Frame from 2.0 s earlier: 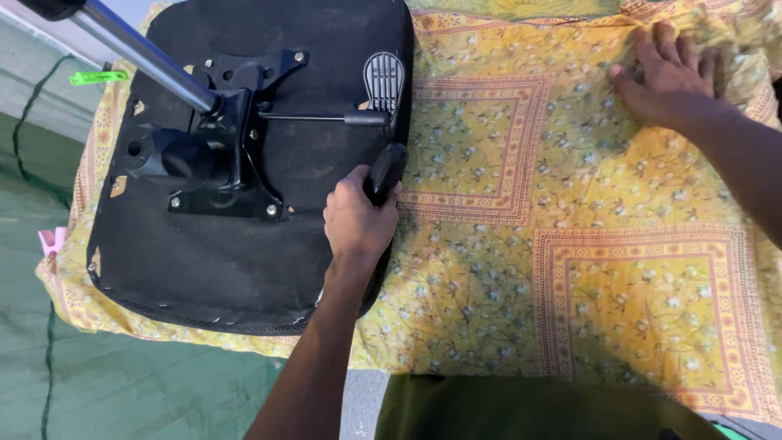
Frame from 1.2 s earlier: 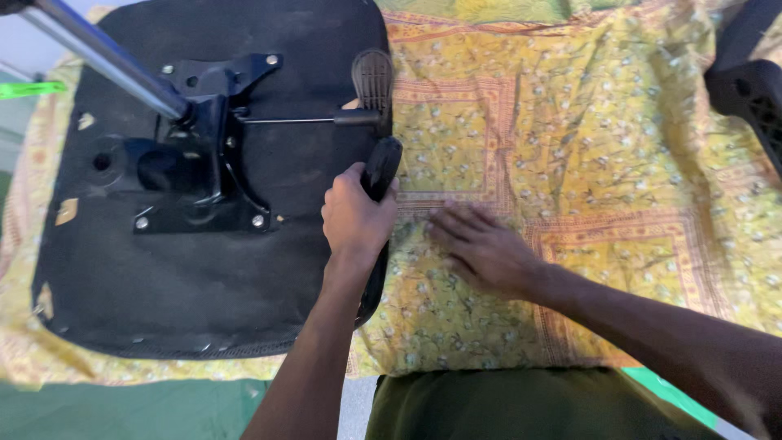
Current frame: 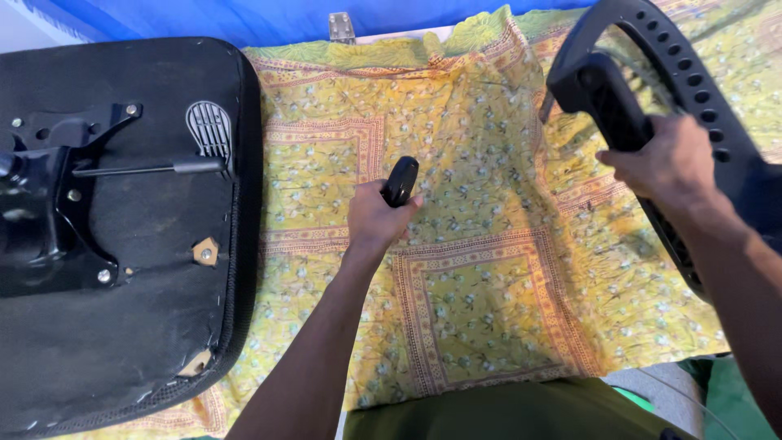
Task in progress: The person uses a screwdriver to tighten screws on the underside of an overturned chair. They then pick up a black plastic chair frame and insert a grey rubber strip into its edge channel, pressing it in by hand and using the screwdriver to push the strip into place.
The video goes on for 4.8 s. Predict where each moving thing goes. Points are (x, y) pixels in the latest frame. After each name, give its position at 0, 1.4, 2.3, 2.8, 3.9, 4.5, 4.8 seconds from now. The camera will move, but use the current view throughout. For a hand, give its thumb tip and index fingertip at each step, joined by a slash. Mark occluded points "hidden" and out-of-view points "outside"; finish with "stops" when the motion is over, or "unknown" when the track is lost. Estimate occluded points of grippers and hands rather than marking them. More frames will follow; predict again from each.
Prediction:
black-handled screwdriver: (398, 186) (333, 252) (250, 203) (264, 194) (270, 160) (456, 112) (584, 146)
black plastic armrest frame: (672, 141) (433, 226) (367, 227) (378, 223) (385, 214) (384, 240) (400, 237)
grey rubber strip: hidden (342, 180) (304, 185) (319, 190) (313, 194) (321, 190) (328, 189)
left hand: (421, 200)/(402, 205) (360, 240)/(345, 250) (282, 205)/(274, 210) (302, 200)/(285, 206) (295, 176)/(268, 169) (411, 172)/(381, 150) (370, 251)/(306, 185)
right hand: (603, 158)/(627, 151) (509, 159)/(503, 164) (470, 195)/(479, 203) (488, 151)/(486, 107) (461, 43)/(459, 39) (469, 170)/(462, 140) (581, 176)/(590, 159)

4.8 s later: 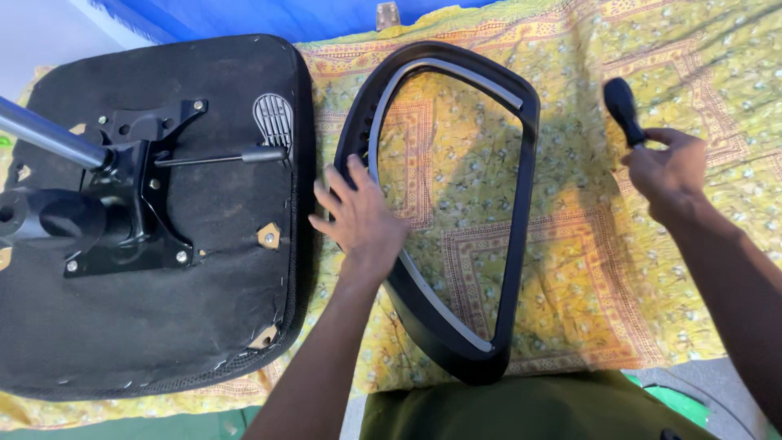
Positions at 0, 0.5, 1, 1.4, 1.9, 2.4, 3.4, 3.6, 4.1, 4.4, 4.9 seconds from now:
black-handled screwdriver: (631, 126) (607, 137) (616, 150) stops
black plastic armrest frame: (440, 208) (436, 201) (456, 170) (435, 185) (443, 182) (447, 196) (441, 187) (438, 180) stops
grey rubber strip: (373, 159) (369, 155) (361, 127) (358, 133) (375, 130) (394, 136) (394, 123) (386, 123) (387, 126) (390, 123) (398, 117)
left hand: (409, 223)/(350, 156) (384, 194)/(334, 111) (364, 147)/(325, 77) (364, 173)/(327, 104) (377, 170)/(345, 105) (392, 176)/(374, 108) (375, 157)/(401, 153) (373, 155)/(395, 151) (374, 151)/(389, 147) (373, 149)/(388, 150) (387, 116)/(402, 128)
right hand: (628, 155)/(637, 137) (605, 151)/(612, 138) (476, 184)/(477, 177) (466, 189)/(469, 184) (528, 188)/(531, 175) (652, 172)/(657, 167) (390, 124)/(390, 138) (379, 133)/(386, 144) (376, 137)/(384, 141) (383, 132)/(386, 143) (412, 103)/(413, 110)

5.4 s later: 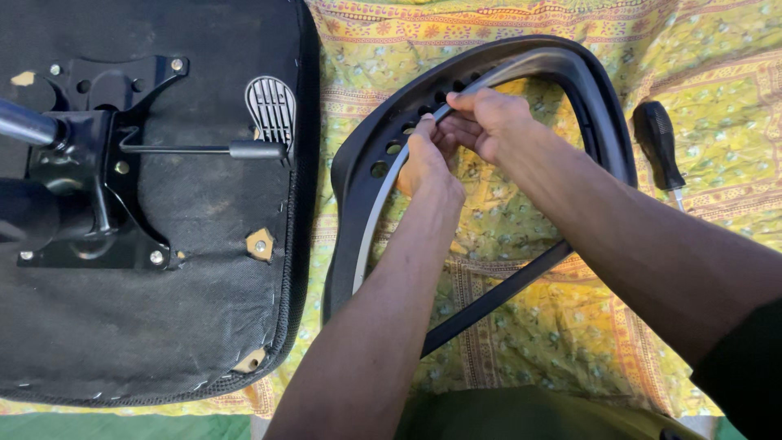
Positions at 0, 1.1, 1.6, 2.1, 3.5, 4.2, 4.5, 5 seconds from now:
black plastic armrest frame: (477, 189) (474, 198) (470, 188) (472, 193) (469, 173) (465, 170) stops
grey rubber strip: (437, 115) (436, 122) (435, 121) (437, 121) (440, 97) (442, 100) (440, 101) (432, 103)
left hand: (426, 113)/(434, 124) (470, 88)/(470, 114) (471, 85)/(473, 105) (480, 82)/(479, 108) (524, 60)/(522, 75) (545, 61)/(542, 72) (544, 59)/(539, 71) (558, 79)/(556, 83)
right hand: (453, 97)/(454, 100) (495, 72)/(487, 88) (495, 72)/(492, 84) (500, 73)/(490, 87) (564, 71)/(560, 53) (570, 61)/(569, 52) (570, 61)/(570, 54) (575, 52)/(575, 48)

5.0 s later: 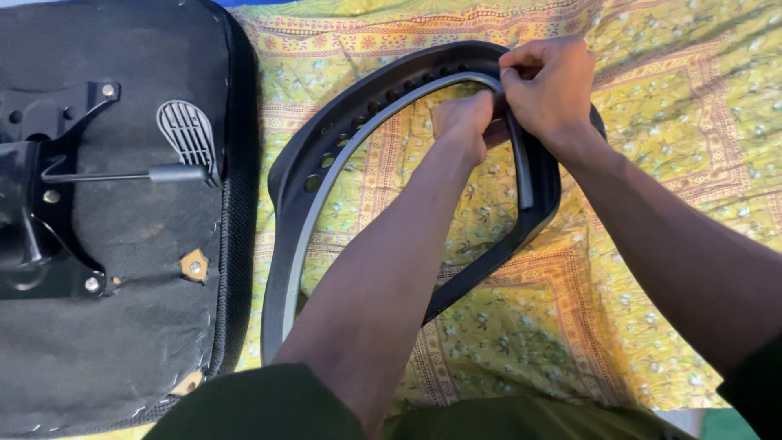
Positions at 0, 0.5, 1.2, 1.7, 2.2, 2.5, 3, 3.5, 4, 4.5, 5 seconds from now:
black plastic armrest frame: (409, 189) (408, 199) (401, 217) (400, 223) (399, 226) (401, 225) (398, 225) (401, 221) (403, 215) (404, 205) (398, 204)
grey rubber strip: (373, 122) (377, 124) (368, 136) (369, 143) (368, 148) (371, 144) (367, 148) (373, 144) (376, 138) (373, 131) (372, 130)
left hand: (498, 92)/(498, 95) (514, 109)/(509, 110) (521, 171)/(513, 170) (534, 192)/(527, 186) (534, 212)/(521, 206) (534, 213)/(519, 205) (526, 184)/(522, 188) (530, 170)/(525, 180) (520, 106)/(512, 112) (508, 98)/(512, 107) (479, 81)/(482, 92)
right hand: (506, 66)/(506, 62) (517, 66)/(513, 57) (533, 149)/(532, 135) (540, 167)/(540, 152) (548, 205)/(539, 182) (546, 206)/(541, 186) (541, 197)/(542, 185) (544, 220)/(544, 215) (531, 226)/(524, 171) (520, 108)/(505, 87) (505, 118)/(490, 96)

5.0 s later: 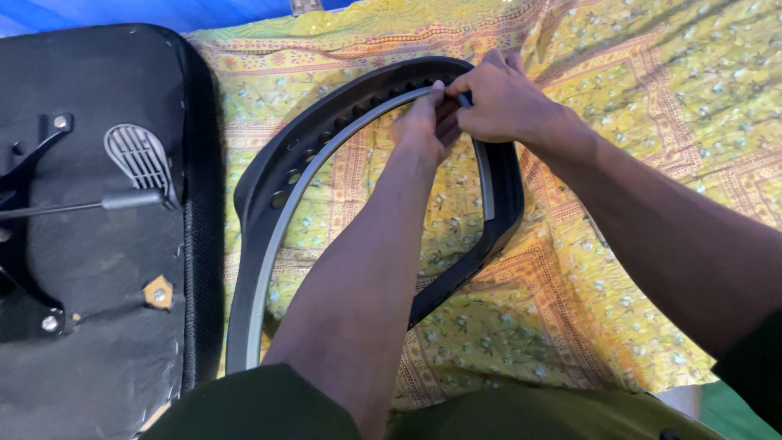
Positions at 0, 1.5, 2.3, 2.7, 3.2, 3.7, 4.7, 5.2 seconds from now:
black plastic armrest frame: (373, 208) (382, 210) (375, 217) (378, 232) (373, 235) (374, 233) (440, 187) (504, 144)
grey rubber strip: (340, 137) (334, 146) (330, 147) (337, 155) (334, 157) (335, 154) outside hidden
left hand: (440, 83)/(444, 93) (361, 106)/(376, 115) (359, 140)/(374, 151) (449, 201)/(450, 205) (503, 189)/(489, 194) (505, 194)/(492, 201) (420, 52)/(415, 85) outside
right hand: (464, 114)/(449, 95) (434, 91)/(432, 92) (448, 96)/(443, 69) (489, 171)/(508, 158) (490, 184)/(523, 176) (489, 177)/(524, 130) (498, 51)/(428, 89) (437, 160)/(449, 146)

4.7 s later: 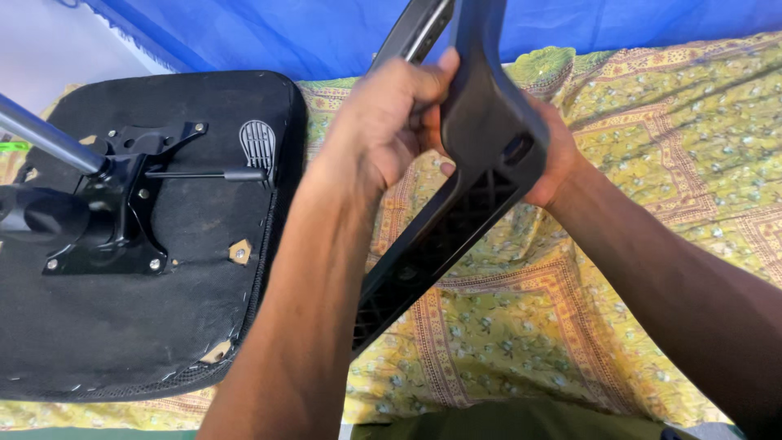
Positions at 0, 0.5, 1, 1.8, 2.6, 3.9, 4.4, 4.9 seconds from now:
black plastic armrest frame: (458, 159) (509, 141) (444, 163) (458, 207) (464, 212) (452, 202) (439, 198) (435, 197)
left hand: (449, 61)/(445, 82) (428, 24)/(445, 5) (355, 109)/(360, 98) (344, 204)/(344, 211) (348, 223)/(342, 231) stops
right hand: (501, 71)/(454, 92) (461, 165)/(471, 158) (454, 166)/(472, 147) (490, 201)/(505, 144) (623, 229)/(622, 218) (369, 236)/(371, 233) stops

